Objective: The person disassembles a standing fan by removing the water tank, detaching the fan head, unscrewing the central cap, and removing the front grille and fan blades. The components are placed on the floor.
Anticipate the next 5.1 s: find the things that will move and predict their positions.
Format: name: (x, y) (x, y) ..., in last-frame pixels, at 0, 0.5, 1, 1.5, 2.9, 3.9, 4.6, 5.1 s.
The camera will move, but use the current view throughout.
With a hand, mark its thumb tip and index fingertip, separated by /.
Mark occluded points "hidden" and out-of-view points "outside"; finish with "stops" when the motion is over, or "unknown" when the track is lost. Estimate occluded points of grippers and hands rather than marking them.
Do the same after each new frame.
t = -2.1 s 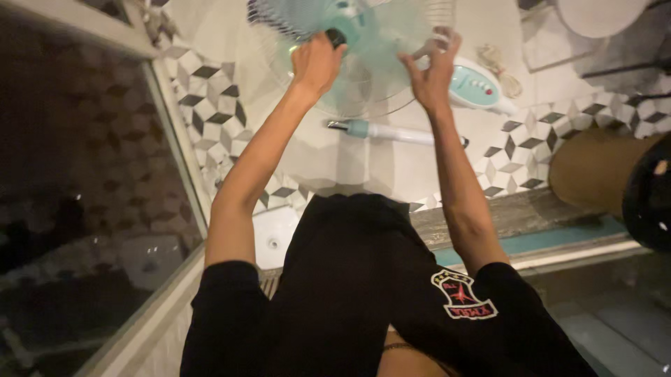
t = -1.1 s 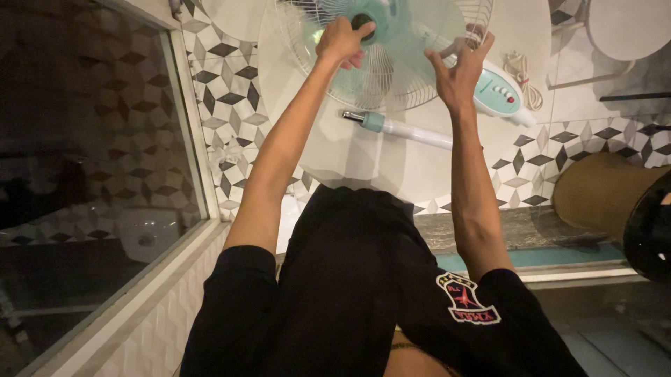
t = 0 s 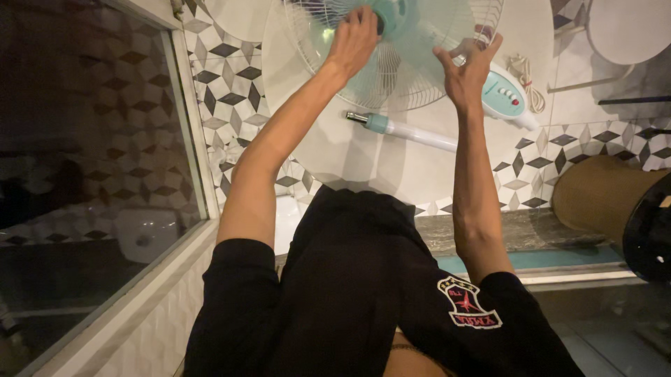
black blade cap: (375, 23) (378, 16) (372, 24) (372, 24) (365, 21) (371, 29) (374, 34) (374, 38)
left hand: (377, 36)/(363, 17) (379, 34)/(368, 6) (315, 30)/(307, 25) (377, 4)/outside (380, 7)/(371, 8) (385, 12)/(380, 13) (387, 15)/(382, 14) (386, 9)/(383, 10)
right hand: (435, 50)/(453, 58) (440, 51)/(459, 54) (469, 51)/(524, 31) (378, 30)/(363, 37) (370, 11)/(362, 42) (366, 21)/(359, 54) (355, 40)/(374, 36) (362, 33)/(364, 46)

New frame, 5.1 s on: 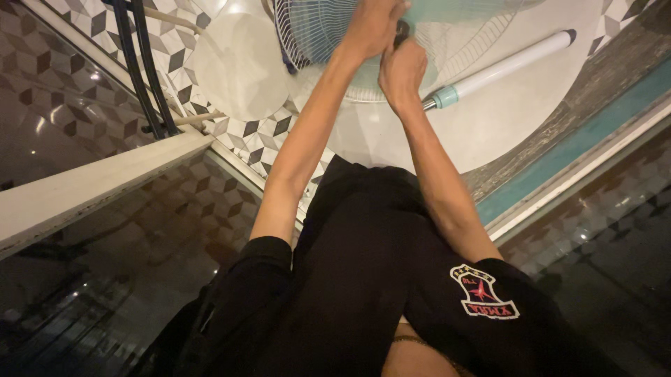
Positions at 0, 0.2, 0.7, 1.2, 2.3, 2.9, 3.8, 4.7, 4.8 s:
black blade cap: (402, 31) (399, 33) (401, 30) (401, 30) (398, 34) (397, 36) (397, 36) (499, 101) (497, 100)
translucent teal fan blade: (417, 16) (413, 20) (415, 16) (415, 14) (412, 11) (412, 9) (412, 5) (382, 42) (382, 42)
left hand: (404, 4)/(400, 6) (403, 3)/(397, 6) (403, 3)/(397, 5) (401, 8)/(396, 3) (396, 10)/(391, 1) (394, 11)/(387, 9) (395, 10)/(390, 6) (412, 72)/(401, 48) (428, 92)/(433, 73)
right hand: (389, 38)/(396, 45) (415, 31)/(387, 53) (389, 34)/(405, 42) (390, 35)/(412, 40) (390, 54)/(417, 22) (388, 47)/(409, 18) (394, 50)/(403, 26) (488, 103)/(509, 97) (485, 104)/(504, 97)

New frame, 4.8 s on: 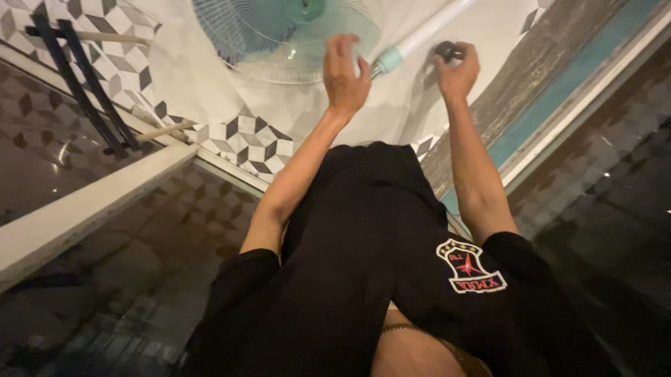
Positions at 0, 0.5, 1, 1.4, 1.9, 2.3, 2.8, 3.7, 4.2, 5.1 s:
translucent teal fan blade: (307, 13) (307, 13) (307, 13) outside outside (326, 6) (390, 47) (499, 19) (470, 17) (479, 13)
left hand: (359, 59)/(356, 38) (400, 103)/(403, 85) (347, 48)/(339, 30) outside outside (306, 4)/outside (376, 57)/(371, 28) (420, 74)/(407, 57) (402, 60)/(393, 34) (399, 64)/(388, 47)
right hand: (437, 58)/(455, 47) (435, 63)/(457, 39) (404, 17)/outside (325, 2)/outside outside (323, 16)/outside (385, 59)/(404, 43) (511, 20)/(524, 14) (483, 19)/(497, 23) (486, 16)/(506, 3)

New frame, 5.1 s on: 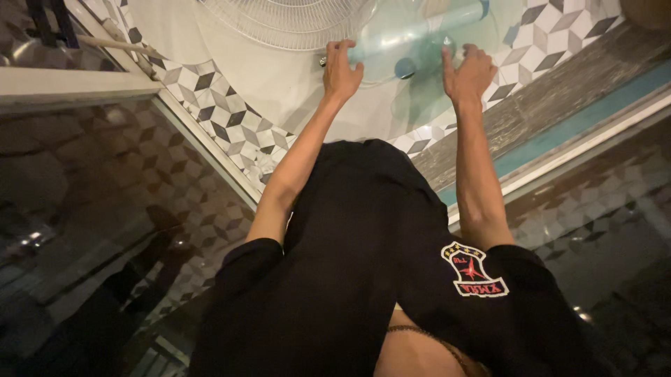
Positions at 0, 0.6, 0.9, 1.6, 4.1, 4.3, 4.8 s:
black blade cap: (405, 68) (405, 68) (405, 68) (405, 68) outside outside hidden
translucent teal fan blade: (446, 50) (434, 48) (442, 59) (466, 55) hidden outside outside
white fan body with rear wire grille: (291, 16) (291, 16) (291, 16) (291, 16) (291, 16) (291, 16) outside
left hand: (360, 65)/(353, 44) (345, 62)/(339, 45) (340, 66)/(336, 44) (339, 68)/(333, 46) outside outside outside
right hand: (444, 49)/(465, 46) (418, 51)/(451, 22) (429, 58)/(468, 31) (452, 57)/(485, 36) unknown

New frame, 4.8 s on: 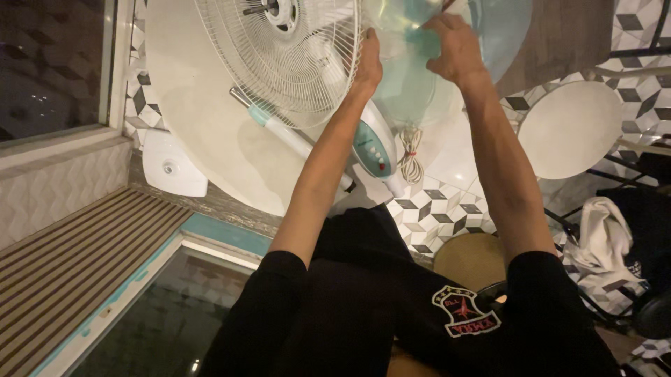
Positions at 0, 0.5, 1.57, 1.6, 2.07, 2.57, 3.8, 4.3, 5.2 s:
white fan body with rear wire grille: (320, 58) (321, 57) (283, 73) (298, 67) (303, 61) (303, 66) (297, 62) (292, 52) (305, 50)
white grille lock nut: (280, 12) (280, 12) (289, 19) (289, 19) (298, 16) (304, 19) (285, 14) (266, 5) (258, 4)
left hand: (369, 54)/(370, 30) (367, 63)/(361, 40) unknown
right hand: (430, 58)/(428, 28) (419, 55)/(429, 13) (263, 125)/(261, 98) (263, 120)/(262, 93) (262, 119)/(271, 72) (261, 121)/(270, 74) (258, 106)/(268, 74) (276, 22)/outside (275, 25)/outside

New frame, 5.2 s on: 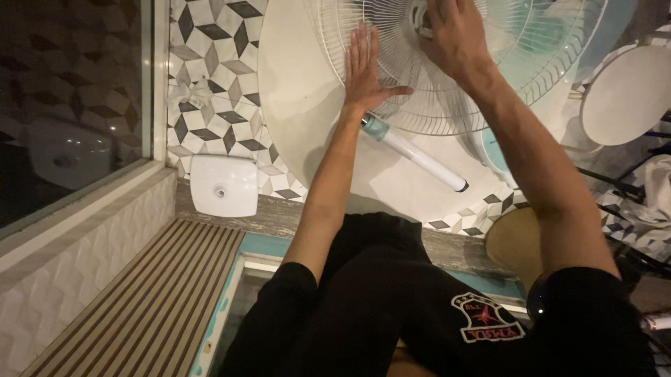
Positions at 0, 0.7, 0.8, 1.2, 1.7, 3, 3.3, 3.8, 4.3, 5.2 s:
white fan body with rear wire grille: (461, 58) (466, 58) (467, 57) (462, 59) (475, 63) (460, 62) stops
white grille lock nut: (425, 18) (432, 22) (434, 21) (436, 25) (451, 25) (436, 23) (439, 23) (439, 20) (443, 22) (440, 33)
left hand: (412, 96)/(369, 30) (411, 98)/(373, 30) (411, 101)/(376, 31) (408, 97)/(373, 28) (444, 49)/(455, 2) (423, 45)/(427, 1) (422, 43)/(431, 1) (439, 38)/outside (438, 39)/(435, 7) (444, 42)/(437, 4)
right hand: (430, 37)/(431, 0) (424, 48)/(426, 21) (426, 47)/(423, 21) (444, 61)/(453, 18) (433, 95)/(453, 66) (434, 43)/(447, 2) (436, 46)/(463, 4) (441, 37)/(461, 6) (445, 43)/(458, 11) (440, 66)/(466, 29)

